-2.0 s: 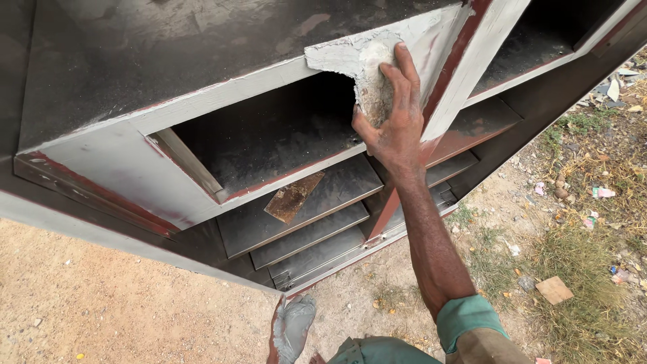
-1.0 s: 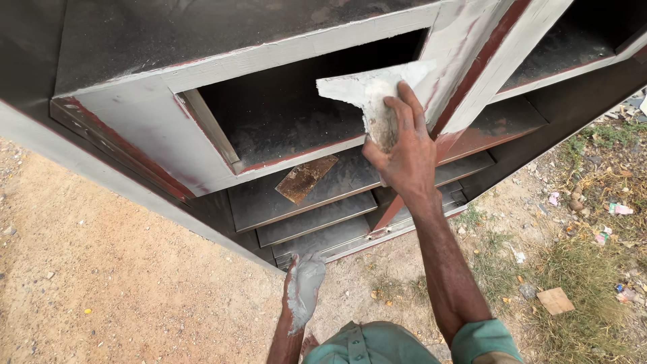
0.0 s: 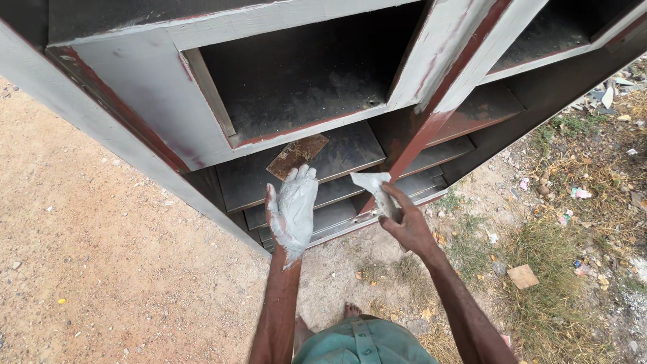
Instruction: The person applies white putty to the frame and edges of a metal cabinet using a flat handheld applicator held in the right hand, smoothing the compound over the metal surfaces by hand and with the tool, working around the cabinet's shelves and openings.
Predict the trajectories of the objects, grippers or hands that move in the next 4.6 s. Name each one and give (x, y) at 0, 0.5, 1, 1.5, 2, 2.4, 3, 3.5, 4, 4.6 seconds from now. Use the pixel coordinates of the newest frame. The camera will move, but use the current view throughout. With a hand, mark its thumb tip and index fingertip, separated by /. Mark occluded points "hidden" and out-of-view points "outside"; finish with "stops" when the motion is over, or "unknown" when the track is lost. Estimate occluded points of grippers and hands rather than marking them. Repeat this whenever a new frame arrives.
flat T-shaped putty applicator: (380, 193) (462, 28) (274, 84) (354, 198) (328, 230) (358, 193) (342, 42) (339, 40) (373, 195) (366, 215)
left hand: (267, 188)/(294, 170) (266, 241)/(288, 228) (263, 243)/(284, 226) (233, 207)/(279, 172) (278, 200)/(320, 183) (239, 206)/(274, 185) (243, 257)/(270, 243) (248, 255)/(274, 241) (248, 203)/(291, 183) (258, 190)/(301, 176)
right hand: (380, 220)/(383, 183) (488, 82)/(473, 19) (338, 110)/(282, 78) (380, 208)/(347, 199) (346, 259)/(341, 222) (356, 220)/(358, 187) (331, 91)/(344, 34) (325, 92)/(337, 37) (394, 208)/(360, 193) (364, 231)/(363, 202)

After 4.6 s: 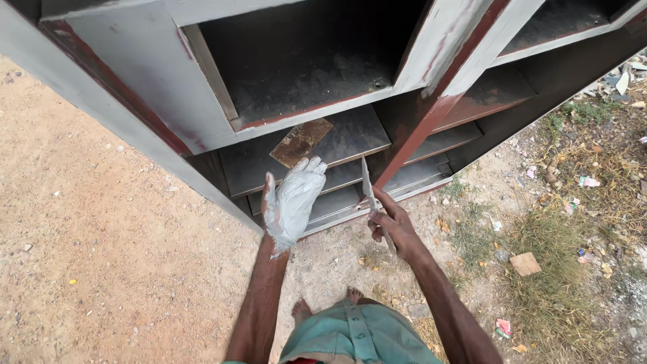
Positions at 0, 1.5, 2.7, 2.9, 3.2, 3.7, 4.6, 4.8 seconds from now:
flat T-shaped putty applicator: (372, 200) (286, 238) (326, 216) (296, 171) (278, 162) (290, 161) (283, 151) (283, 148)
left hand: (265, 173)/(307, 160) (227, 240)/(264, 223) (233, 276)/(256, 273) (225, 307)/(247, 302) (205, 338)/(231, 329) (209, 332)/(234, 325) (218, 327)/(242, 320) (218, 331)/(241, 324)
right hand: (370, 215)/(369, 187) (298, 271)/(290, 228) (326, 236)/(329, 211) (290, 196)/(300, 172) (272, 178)/(284, 158) (284, 182)/(295, 162) (280, 171)/(288, 150) (278, 162)/(288, 146)

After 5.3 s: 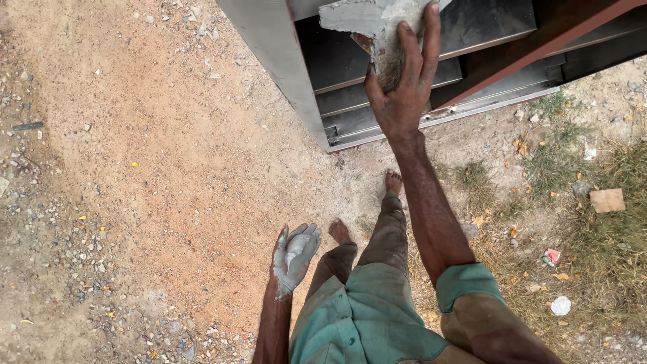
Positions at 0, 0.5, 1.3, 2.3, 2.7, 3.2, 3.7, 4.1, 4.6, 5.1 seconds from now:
flat T-shaped putty applicator: (392, 26) (384, 44) (384, 56) (455, 97) (512, 21) (385, 102) (466, 172) (435, 196) (470, 20) (472, 34)
left hand: (284, 229)/(305, 226) (285, 229)/(306, 226) (285, 217)/(306, 211) (293, 161)/(330, 137) (295, 215)/(323, 189) (287, 209)/(315, 175) (326, 155)/(377, 132) (348, 117)/(382, 117) (311, 213)/(332, 206) (312, 215)/(333, 211)
right hand: (375, 63)/(405, 32) (368, 78)/(391, 40) (376, 91)/(395, 49) (465, 149)/(465, 95) (542, 61)/(514, 8) (445, 138)/(404, 101) (476, 197)/(458, 168) (446, 213)/(424, 182) (437, 54)/(486, 22) (435, 67)/(480, 37)

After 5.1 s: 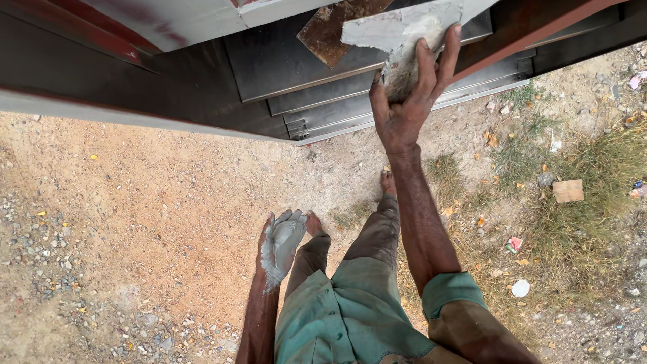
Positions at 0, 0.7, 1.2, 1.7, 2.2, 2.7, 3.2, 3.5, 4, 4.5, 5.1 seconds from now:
flat T-shaped putty applicator: (411, 42) (393, 37) (399, 13) (448, 46) outside outside (475, 13) outside (480, 19) outside outside
left hand: (267, 220)/(291, 213) (268, 218)/(292, 209) (270, 218)/(293, 210) (272, 213)/(297, 206) (274, 216)/(296, 213) (280, 211)/(305, 206) (283, 207)/(307, 204) (279, 211)/(305, 205) (290, 202)/(312, 200) (284, 206)/(308, 202) (290, 201)/(312, 199)
right hand: (379, 74)/(416, 49) (371, 72)/(395, 32) (375, 48)/(413, 16) (413, 82)/(457, 52) (438, 15)/outside (442, 32)/(489, 2) (439, 50)/(490, 19) (448, 26)/outside (445, 49)/(495, 19) (435, 25)/outside (435, 34)/outside

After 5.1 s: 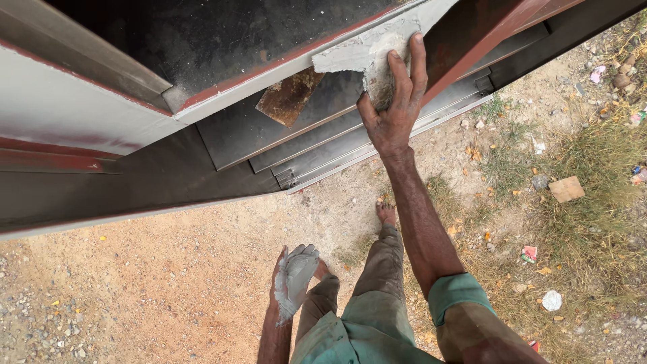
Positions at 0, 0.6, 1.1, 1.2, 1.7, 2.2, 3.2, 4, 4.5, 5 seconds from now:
flat T-shaped putty applicator: (382, 56) (391, 170) (345, 224) (365, 213) (252, 163) (416, 75) (396, 67) (388, 112) (369, 220) (343, 257)
left hand: (281, 252)/(304, 246) (267, 197)/(302, 173) (266, 198)/(297, 170) (255, 197)/(290, 169) (275, 243)/(299, 220) (293, 220)/(318, 199) (270, 238)/(300, 218) (264, 224)/(294, 206) (317, 144)/(367, 144) (261, 162)/(320, 145)
right hand: (368, 88)/(391, 56) (420, 183)/(384, 165) (361, 260)/(344, 220) (372, 241)/(366, 206) (300, 174)/(256, 157) (420, 101)/(418, 65) (384, 112)/(404, 66) (380, 144)/(388, 103) (382, 229)/(360, 203) (381, 253)/(342, 260)

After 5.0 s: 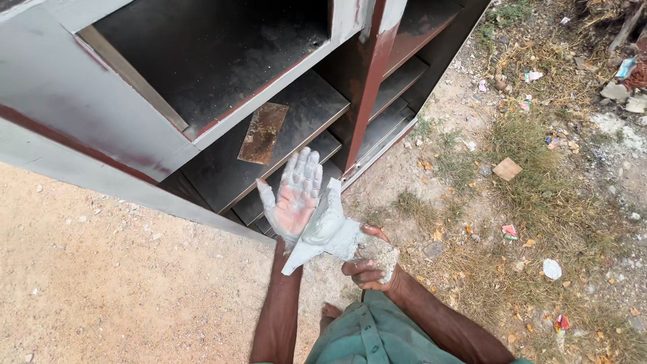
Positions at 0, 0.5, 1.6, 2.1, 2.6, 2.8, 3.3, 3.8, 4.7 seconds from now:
flat T-shaped putty applicator: (339, 238) (344, 183) (369, 200) (395, 6) outside outside outside outside (364, 169)
left hand: (254, 183)/(293, 156) (301, 173)/(331, 168) (318, 121)/(355, 134) (295, 169)/(319, 175) (281, 194)/(305, 197) (282, 194)/(305, 196) (289, 200)/(305, 197) (280, 191)/(302, 192) (286, 114)/(319, 100)
right hand: (366, 225)/(339, 239) (361, 216)/(349, 177) (382, 208)/(366, 190) (404, 4)/outside outside outside outside outside (374, 201)/(366, 163)

